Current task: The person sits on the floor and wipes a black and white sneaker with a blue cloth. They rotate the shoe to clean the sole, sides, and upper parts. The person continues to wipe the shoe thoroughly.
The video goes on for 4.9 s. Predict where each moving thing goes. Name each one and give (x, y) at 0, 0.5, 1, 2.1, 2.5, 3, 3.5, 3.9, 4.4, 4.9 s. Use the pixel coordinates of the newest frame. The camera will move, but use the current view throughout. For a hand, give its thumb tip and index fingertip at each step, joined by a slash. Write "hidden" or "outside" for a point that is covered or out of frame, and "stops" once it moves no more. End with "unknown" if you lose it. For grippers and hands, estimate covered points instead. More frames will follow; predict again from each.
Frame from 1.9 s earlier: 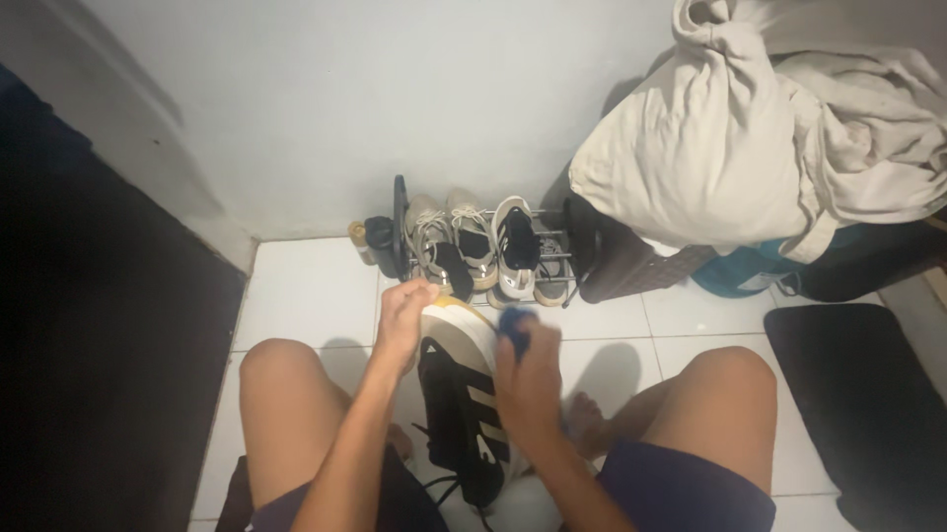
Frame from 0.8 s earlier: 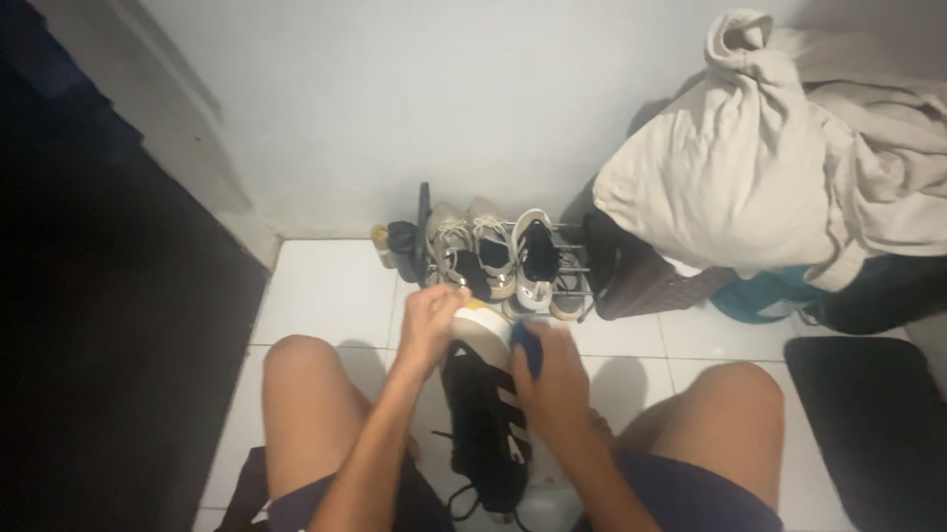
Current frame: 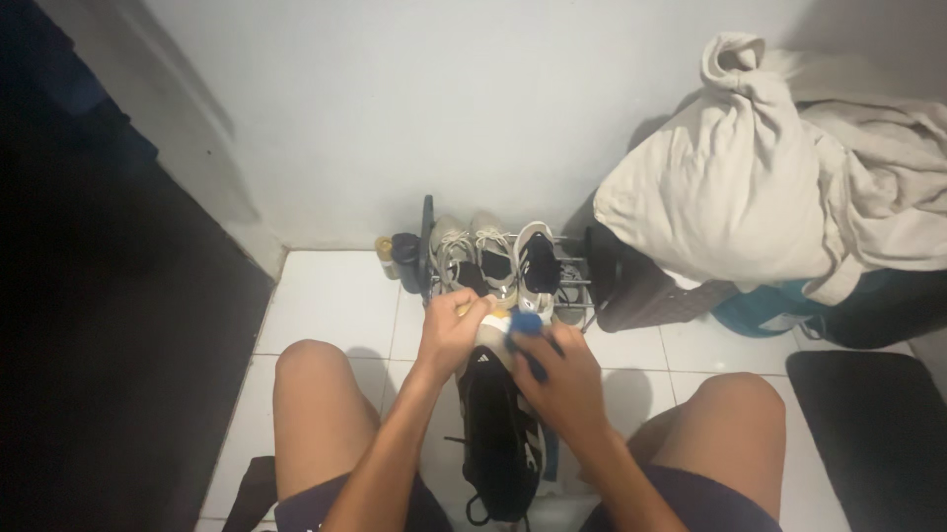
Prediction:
black and white sneaker: (497, 417) (501, 417) (504, 414) (500, 413) (492, 414) (480, 414) (491, 362) (524, 422) (551, 391) (531, 409)
blue cloth: (527, 334) (537, 333) (547, 339) (556, 367) (532, 346) (575, 384) (533, 437) (597, 329) (555, 310) (536, 308)
left hand: (490, 299)/(488, 317) (491, 299)/(492, 318) (494, 296)/(494, 315) (481, 294)/(483, 315) (472, 298)/(479, 316) (444, 307)/(456, 310) (399, 328)/(420, 318) (506, 405)/(511, 386) (510, 435)/(525, 357) (535, 392)/(525, 341)
right hand: (519, 355)/(521, 333) (529, 348)/(530, 330) (537, 350)/(539, 332) (549, 365)/(553, 353) (524, 355)/(528, 342) (506, 365)/(511, 350) (596, 352)/(577, 353) (543, 342)/(551, 336) (574, 288)/(590, 279) (507, 315)/(526, 304)

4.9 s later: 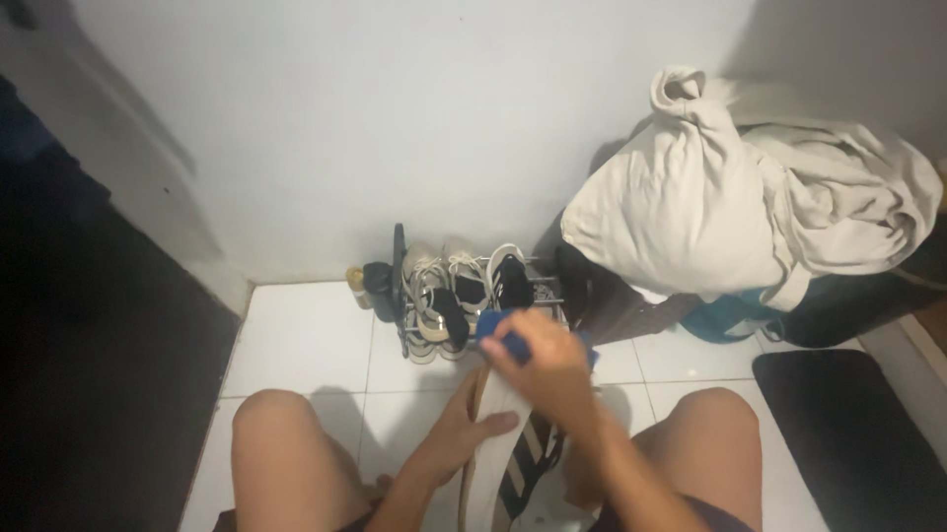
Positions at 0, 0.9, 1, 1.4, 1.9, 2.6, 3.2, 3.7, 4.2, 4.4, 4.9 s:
black and white sneaker: (512, 437) (463, 439) (459, 436) (463, 442) (479, 427) (490, 444) (497, 459) (471, 461) (458, 464) (465, 467) (455, 464)
blue cloth: (511, 337) (504, 342) (502, 349) (512, 365) (527, 377) (549, 407) (556, 400) (513, 379) (523, 423) (506, 394) (493, 396)
left hand: (515, 419)/(503, 368) (445, 350)/(467, 358) (435, 348)/(456, 341) (448, 352)/(468, 348) (477, 357)/(492, 358) (488, 366)/(502, 357) (505, 381)/(516, 374) (464, 375)/(482, 367) (442, 382)/(461, 370) (454, 380)/(473, 369) (439, 371)/(464, 360)
right hand: (482, 345)/(501, 334) (484, 347)/(505, 314) (479, 359)/(501, 330) (495, 365)/(508, 348) (514, 381)/(528, 363) (536, 407)/(544, 387) (544, 397)/(550, 380) (497, 377)/(506, 361) (504, 406)/(508, 391) (491, 389)/(501, 372) (477, 400)/(484, 382)

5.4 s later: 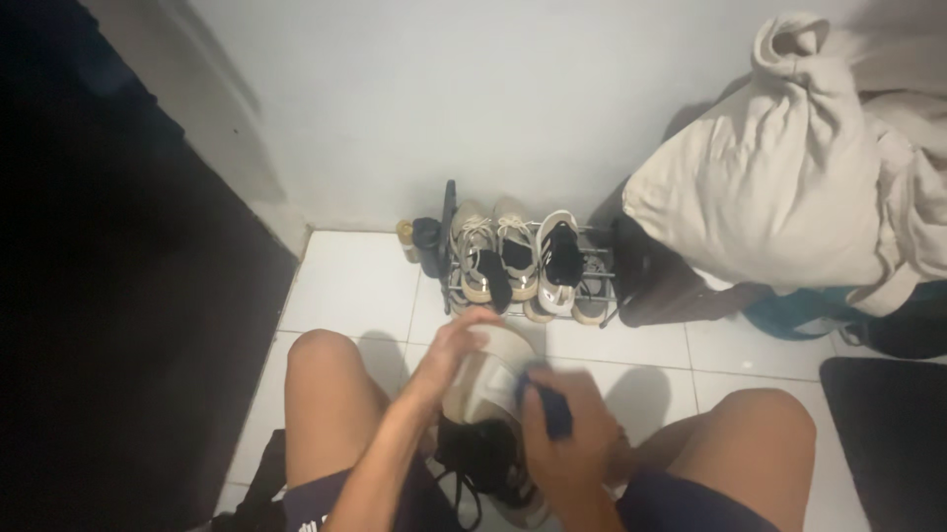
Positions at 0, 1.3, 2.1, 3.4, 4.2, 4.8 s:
black and white sneaker: (485, 424) (470, 407) (528, 398) (540, 385) (542, 364) (531, 377)
blue cloth: (547, 403) (537, 423) (601, 335) (561, 259) (575, 260) (563, 312)
left hand: (481, 340)/(502, 325) (434, 314)/(463, 311) (522, 375)/(527, 354) (551, 371)/(506, 309) (544, 351)/(509, 298) (509, 328)/(503, 313)
right hand: (532, 389)/(540, 378) (532, 433)/(537, 419) (567, 363)/(556, 320) (557, 276)/(560, 255) (580, 264)/(592, 245) (562, 298)/(564, 286)

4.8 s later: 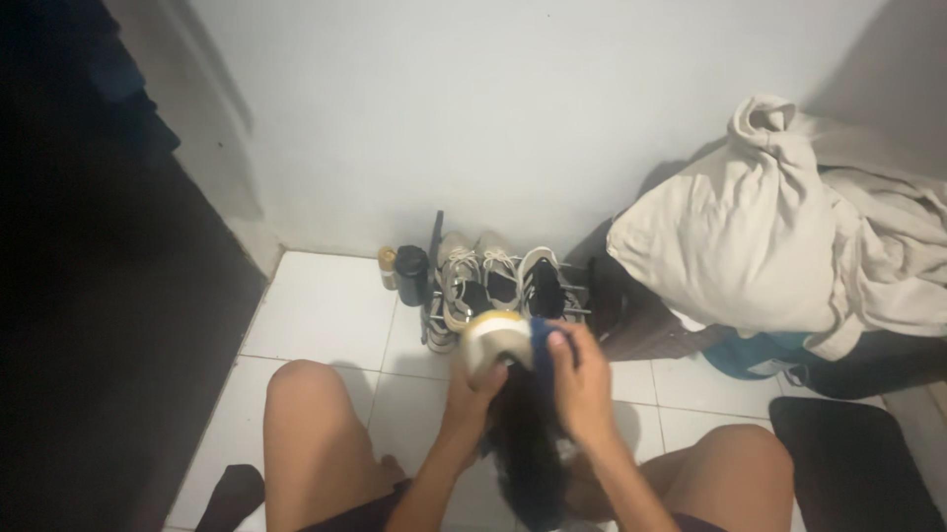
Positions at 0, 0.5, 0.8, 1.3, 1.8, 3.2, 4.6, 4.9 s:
black and white sneaker: (515, 414) (506, 430) (472, 409) (486, 420) (486, 407) (531, 435) (526, 432) (512, 433)
blue cloth: (549, 352) (557, 381) (529, 414) (536, 387) (539, 334) (570, 332) (566, 386) (577, 441)
left hand: (494, 365)/(486, 349) (485, 364)/(496, 368) (439, 340)/(475, 352) (454, 350)/(489, 366) (443, 339)/(481, 345) (492, 376)/(528, 374) (494, 372)/(500, 362) (484, 364)/(477, 343)
right hand: (549, 338)/(550, 327) (537, 370)/(548, 363) (522, 417)/(530, 404) (533, 373)/(540, 369) (529, 324)/(539, 320) (581, 313)/(582, 312) (564, 364)/(560, 356) (594, 389)/(591, 389)

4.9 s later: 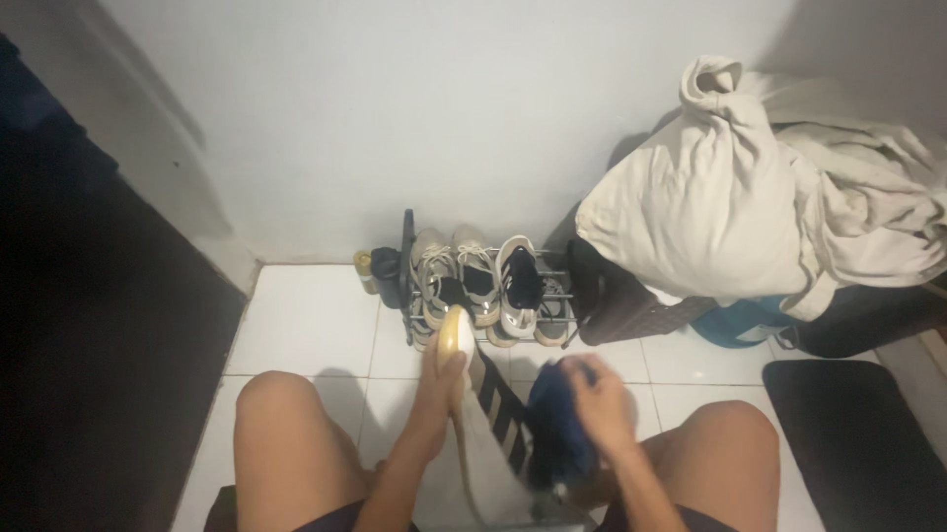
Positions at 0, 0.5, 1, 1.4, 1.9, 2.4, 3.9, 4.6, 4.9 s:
black and white sneaker: (491, 421) (439, 378) (431, 368) (438, 371) (503, 411) (484, 427) (504, 406) (527, 430) (504, 437)
blue cloth: (558, 421) (501, 385) (491, 391) (533, 407) (545, 451) (504, 344) (572, 398) (520, 341) (514, 372)
left hand: (456, 356)/(450, 335) (402, 338)/(387, 341) (397, 339)/(365, 337) (369, 351)/(353, 346) (420, 371)/(454, 368) (442, 366)/(481, 372) (481, 363)/(480, 324) (533, 421)/(497, 356) (503, 406)/(484, 350)
right hand: (570, 368)/(568, 368) (466, 439)/(462, 401) (471, 424)/(482, 384) (548, 390)/(565, 370) (570, 355)/(558, 356) (510, 353)/(520, 334) (569, 316)/(583, 313) (504, 334)/(515, 320) (497, 393)/(512, 368)

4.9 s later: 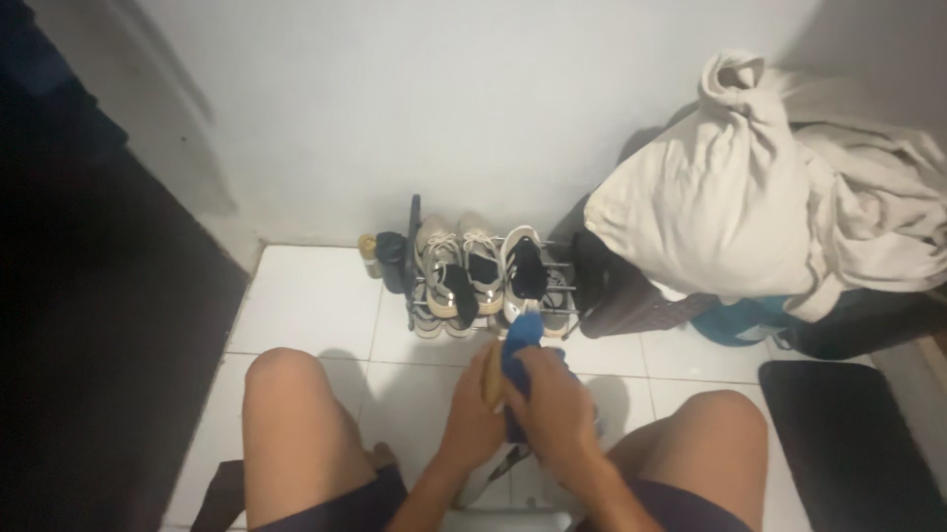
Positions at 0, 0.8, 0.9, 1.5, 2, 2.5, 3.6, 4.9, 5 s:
black and white sneaker: (509, 426) (498, 394) (490, 394) (466, 379) (456, 387) (448, 354) (444, 348) (419, 343) (419, 350)
blue cloth: (522, 362) (575, 393) (630, 389) (485, 428) (516, 354) (538, 354) (487, 421) (531, 426) (537, 428)
left hand: (508, 396)/(490, 340) (498, 361)/(462, 321) (472, 339)/(442, 309) (431, 321)/(414, 310) (426, 320)/(413, 309) (345, 322)/(387, 295) (378, 325)/(384, 304) (316, 338)/(347, 303) (316, 332)/(351, 299)
right hand: (505, 382)/(520, 357) (634, 330)/(633, 325) (681, 326)/(671, 311) (478, 449)/(473, 407) (465, 387)/(465, 346) (594, 336)/(588, 321) (466, 375)/(493, 359) (540, 374)/(532, 365) (546, 380)/(539, 367)

